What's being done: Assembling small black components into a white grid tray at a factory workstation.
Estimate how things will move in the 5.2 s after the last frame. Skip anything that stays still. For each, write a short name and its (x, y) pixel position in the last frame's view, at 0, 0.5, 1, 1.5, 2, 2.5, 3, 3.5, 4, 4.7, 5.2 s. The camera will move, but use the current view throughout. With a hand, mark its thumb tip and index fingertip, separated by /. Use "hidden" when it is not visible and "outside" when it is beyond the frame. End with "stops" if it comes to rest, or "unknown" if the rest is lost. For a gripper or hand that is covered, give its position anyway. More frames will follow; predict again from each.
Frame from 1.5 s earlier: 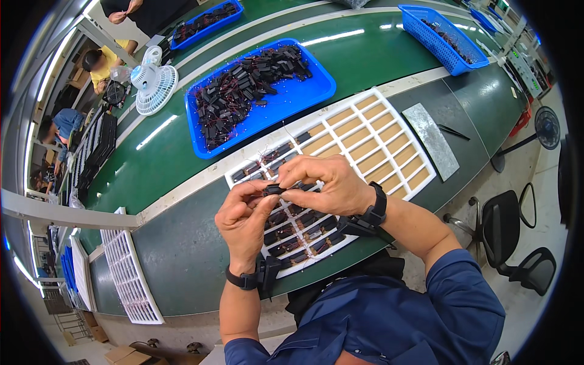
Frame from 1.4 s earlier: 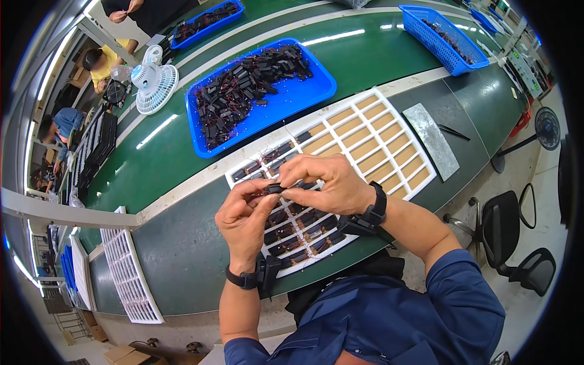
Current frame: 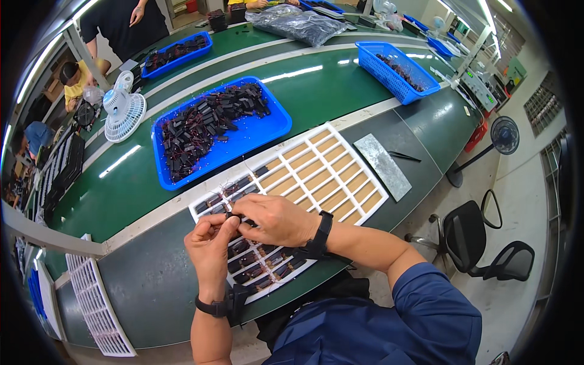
small black wired component: (236, 218) (272, 161) stops
small black wired component: hidden hidden hidden hidden hidden hidden (231, 109) (213, 209) (221, 217) stops
left hand: (232, 219)/(229, 216) (216, 210)/(219, 209) (213, 207)/(216, 208) (208, 207)/(211, 206) (210, 207)/(215, 209) (210, 207)/(216, 209) (211, 209)/(214, 210) (225, 218)/(213, 236) (223, 223)/(214, 246) (222, 225)/(219, 246) (225, 225)/(219, 245)
right hand: (243, 226)/(239, 211) (279, 163)/(276, 153) (278, 160)/(277, 154) (231, 132)/(232, 132) (247, 126)/(247, 121) (248, 129)/(250, 122) (235, 109)/(237, 107) (224, 201)/(220, 199) (255, 191)/(253, 178) (241, 225)/(233, 219) (239, 223)/(233, 217)

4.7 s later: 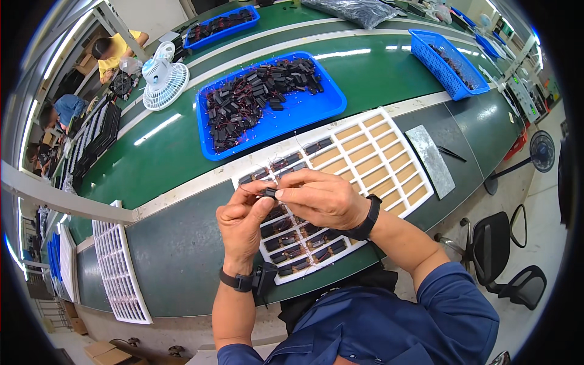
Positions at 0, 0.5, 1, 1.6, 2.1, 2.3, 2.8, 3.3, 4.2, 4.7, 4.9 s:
small black wired component: (269, 193) (270, 194) (271, 190) (282, 194) (327, 155) (321, 154) stops
left hand: (268, 201)/(261, 222) (271, 201)/(261, 221) (265, 195)/(264, 200) (274, 193)/(272, 188) (257, 184)/(260, 182) (256, 183)/(258, 181) (254, 183)/(255, 179) (248, 179)/(248, 176) (244, 179)/(247, 180) stops
right hand: (288, 203)/(282, 195) (287, 200)/(283, 194) (284, 199)/(280, 186) (286, 201)/(284, 188) (334, 159)/(332, 148) (330, 158)/(328, 149) (327, 161)/(322, 155) (328, 153)/(324, 150) (285, 110)/(280, 102) (289, 115)/(288, 106) (283, 117)/(278, 107)

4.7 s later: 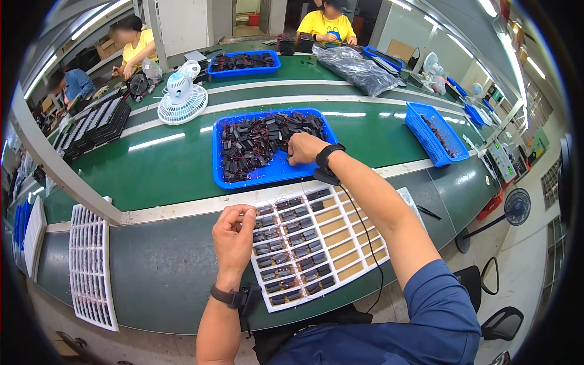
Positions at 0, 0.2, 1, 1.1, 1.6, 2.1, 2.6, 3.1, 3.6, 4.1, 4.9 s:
small black wired component: (288, 153) (288, 153) (285, 221) (284, 221) (284, 220) (288, 219) (290, 222) (290, 225) (287, 226) (293, 233) (326, 202)
left hand: (250, 212)/(252, 213) (251, 212)/(253, 213) (278, 227)/(278, 223) (276, 228)/(277, 223) (275, 230)/(271, 239) (277, 230)/(273, 237) (278, 231)/(267, 245) (280, 234)/(261, 250) (272, 232)/(267, 238) (281, 237)/(281, 226) unknown
right hand: (292, 164)/(291, 155) (291, 164)/(288, 154) (292, 229)/(285, 218) (291, 230)/(284, 217) (292, 232)/(285, 216) (290, 230)/(290, 216) (290, 234)/(286, 217) (291, 238)/(287, 224) (291, 236)/(283, 215) (298, 242)/(290, 228) (332, 203)/(330, 195)

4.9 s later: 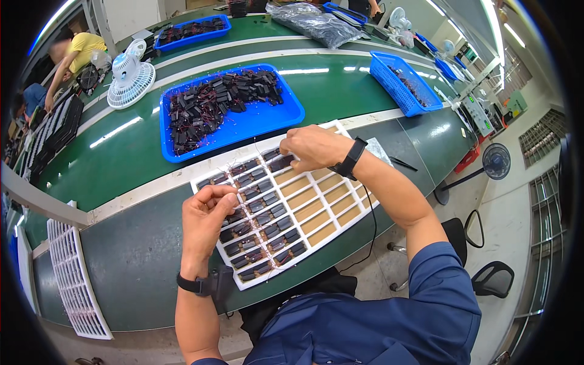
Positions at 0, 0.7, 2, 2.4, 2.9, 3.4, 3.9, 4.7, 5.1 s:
small black wired component: hidden hidden (248, 109) (229, 176) (223, 183) (212, 183) (221, 184) stops
right hand: (294, 162)/(292, 153) (255, 116)/(257, 115) (253, 115)/(255, 106) (238, 182)/(230, 168) (237, 194)/(224, 180) (251, 183)/(238, 171) (243, 187)/(230, 171) (236, 187)/(229, 176) (237, 193)/(228, 175)

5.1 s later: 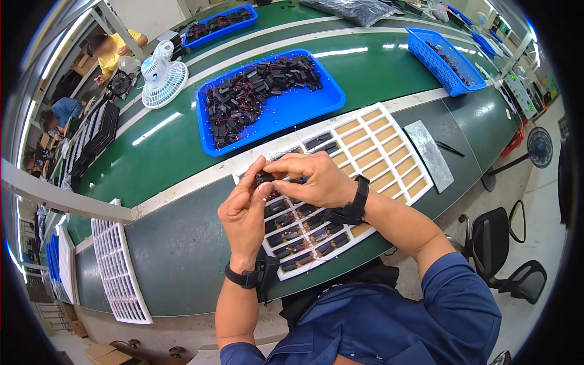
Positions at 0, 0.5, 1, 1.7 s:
small black wired component: (265, 178) (268, 177) (267, 175) (319, 158)
left hand: (268, 185)/(270, 181) (273, 185)/(276, 188) (262, 181)/(261, 174) (268, 181)/(267, 169)
right hand: (278, 185)/(268, 168) (278, 188)/(272, 167) (276, 186)/(269, 172) (326, 167)/(320, 154)

